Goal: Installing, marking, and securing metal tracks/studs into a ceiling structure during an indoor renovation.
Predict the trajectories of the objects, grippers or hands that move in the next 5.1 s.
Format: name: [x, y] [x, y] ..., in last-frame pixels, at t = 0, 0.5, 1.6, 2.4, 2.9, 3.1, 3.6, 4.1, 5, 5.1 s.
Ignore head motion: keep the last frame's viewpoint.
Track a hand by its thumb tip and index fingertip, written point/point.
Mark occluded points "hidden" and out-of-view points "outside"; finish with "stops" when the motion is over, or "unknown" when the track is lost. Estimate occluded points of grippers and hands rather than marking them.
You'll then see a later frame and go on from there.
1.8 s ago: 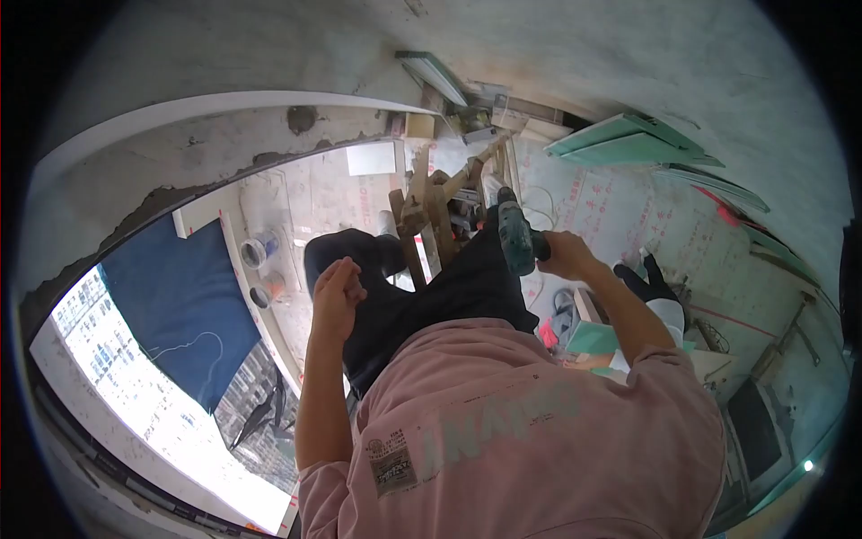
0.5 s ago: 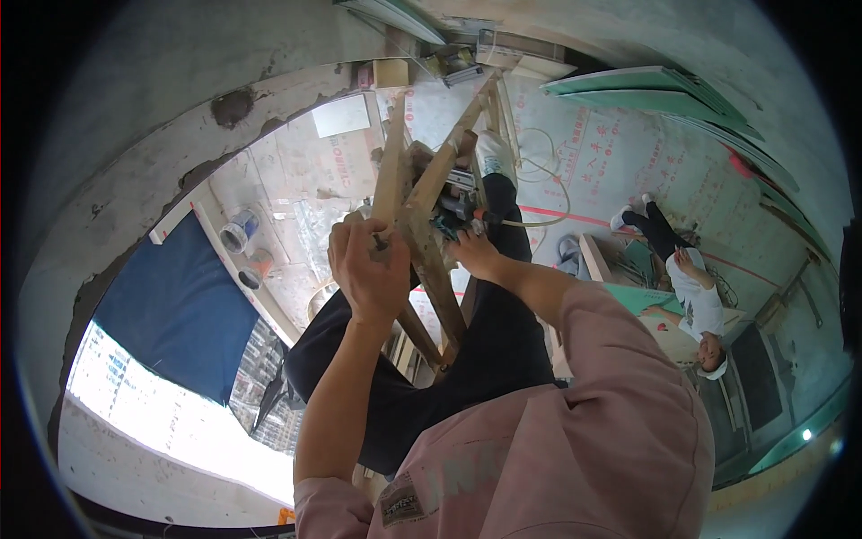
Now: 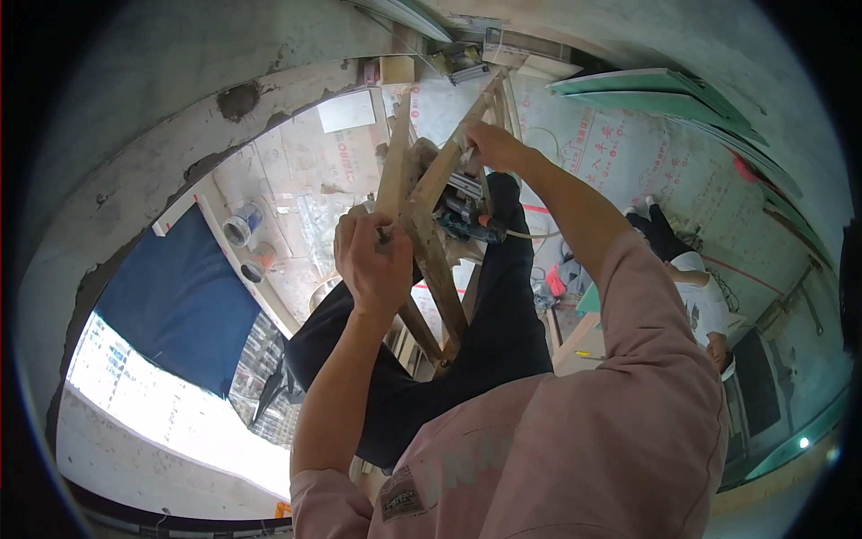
wooden-handled claw hammer: [466, 152] [469, 182] [469, 230] [511, 252] [627, 219] [396, 323] hidden hidden hidden hidden
left hand: [397, 229]/[388, 224] [402, 229]/[393, 226] [406, 219]/[397, 221] [428, 205]/[410, 184] [212, 332]/[211, 331] [162, 453]/[162, 449] unknown
right hand: [478, 156]/[471, 144] [492, 194]/[497, 196] [485, 233]/[487, 215] [577, 263]/[561, 245] [667, 289]/[673, 239] [553, 281]/[563, 240] unknown

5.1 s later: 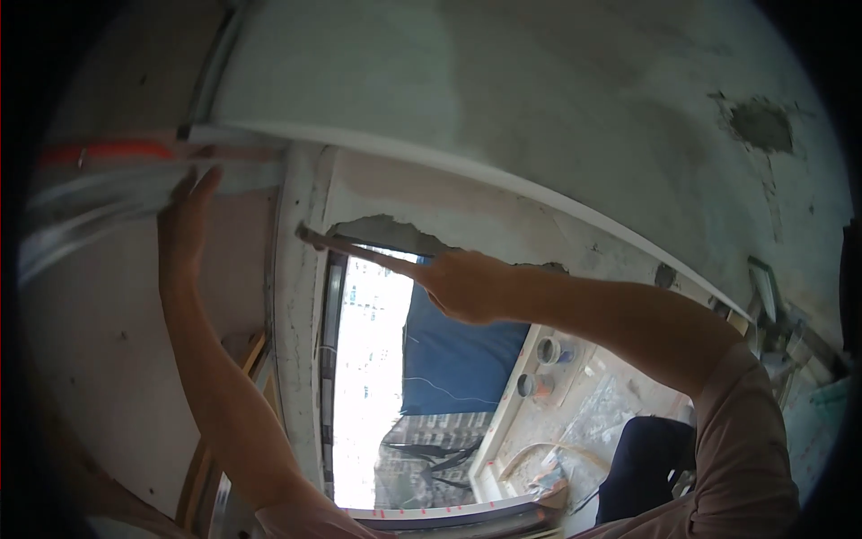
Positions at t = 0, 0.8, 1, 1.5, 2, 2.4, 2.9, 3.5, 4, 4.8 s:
wooden-handled claw hammer: [387, 261] [295, 216] [282, 209] [298, 206] [309, 210] [335, 190] [345, 173] [478, 235] [554, 310] [376, 186]
left hand: [214, 165]/[199, 165] [218, 161]/[210, 145] [217, 163]/[201, 149] [222, 158]/[211, 141] [219, 163]/[217, 151] [218, 169]/[213, 153] [218, 169]/[214, 162] [383, 238]/[400, 233] [549, 291]/[548, 282] [176, 173]/[141, 160]
right hand: [437, 293]/[394, 256] [332, 231]/[293, 204] [333, 232]/[293, 206] [334, 231]/[298, 206] [347, 234]/[311, 210] [387, 224]/[350, 192] [398, 202]/[357, 173] [535, 296]/[522, 245] [606, 330]/[571, 268] [432, 226]/[425, 195]

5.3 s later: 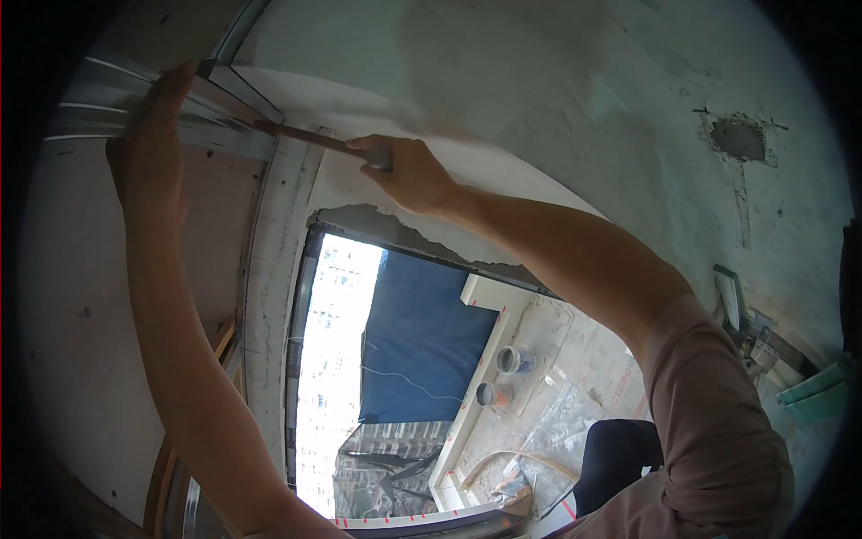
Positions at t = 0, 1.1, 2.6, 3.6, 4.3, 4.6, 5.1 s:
wooden-handled claw hammer: [330, 143] [312, 135] [515, 308] [677, 403] [731, 429] [737, 449] [746, 488]
right hand: [364, 167]/[353, 144] [343, 155]/[337, 142] [581, 364]/[570, 346] [710, 438]/[706, 428] [768, 460]/[765, 419] [715, 459]/[734, 423] [731, 475]/[740, 474]

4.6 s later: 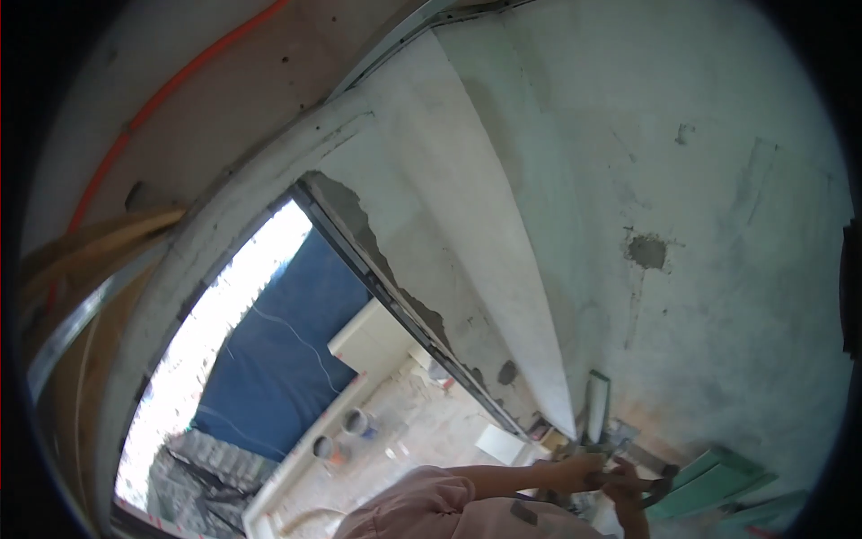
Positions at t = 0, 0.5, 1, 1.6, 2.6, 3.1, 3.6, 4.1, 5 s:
wooden-handled claw hammer: [622, 481] [641, 506] [660, 520] outside outside outside [549, 537] [552, 523] [561, 518]
left hand: [596, 486]/[591, 479] [545, 473]/[539, 470] [491, 484]/[485, 481] [519, 447]/[517, 448] [490, 457]/[485, 459] [524, 481]/[519, 488] [504, 477]/[514, 484] [499, 487]/[501, 485] outside
right hand: [602, 489]/[616, 461] [623, 499]/[632, 497] [648, 530]/[657, 527] outside outside outside outside [532, 531]/[533, 526] outside

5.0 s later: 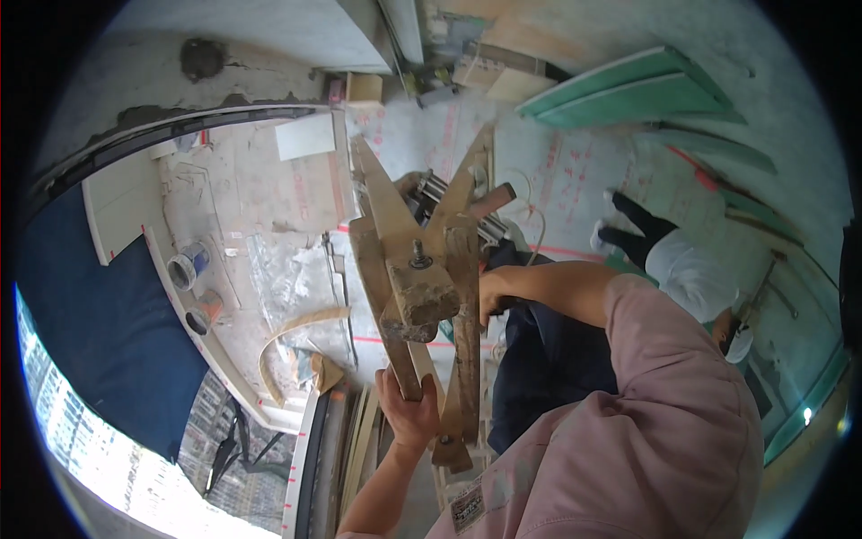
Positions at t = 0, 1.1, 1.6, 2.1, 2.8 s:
left hand: [424, 379]/[407, 365] [394, 320]/[376, 307] [331, 324]/[314, 311] [352, 336]/[338, 332] [424, 416]/[396, 403]
right hand: [491, 330]/[448, 302] [510, 317]/[473, 306] [486, 306]/[443, 296] [497, 293]/[462, 278] [526, 295]/[487, 290]

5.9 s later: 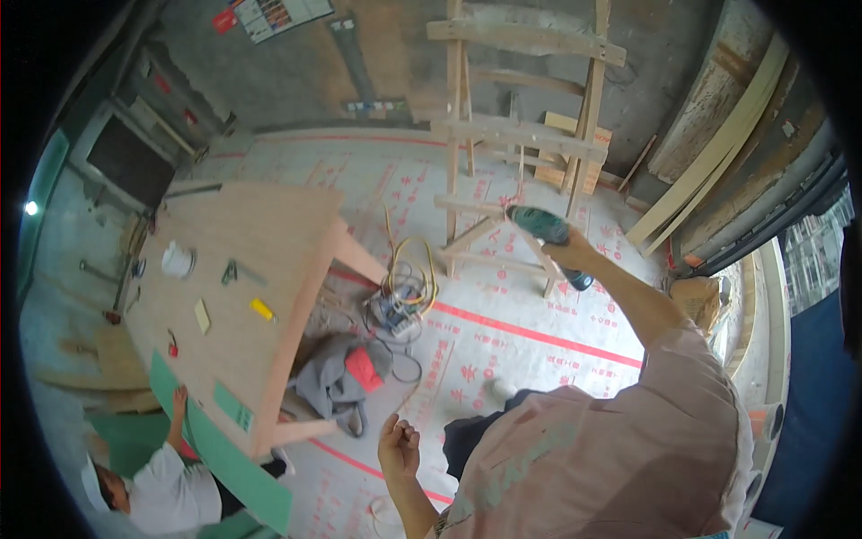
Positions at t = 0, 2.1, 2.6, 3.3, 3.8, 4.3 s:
teal cordless drill: [547, 234] [493, 13] hidden hidden hidden hidden
long silver metal track: [193, 190] [193, 190] [193, 190] [193, 190] [197, 181] [227, 168]
left hand: [396, 432]/[393, 425] [358, 307]/[360, 307] [297, 218]/[297, 219] [278, 214]/[262, 220] [278, 214]/[265, 217] [269, 214]/[254, 224]
right hand: [544, 256]/[548, 247] [496, 7]/outside [328, 149]/[320, 149] [224, 199]/[229, 187] [222, 182]/[225, 189] [271, 188]/[272, 189]

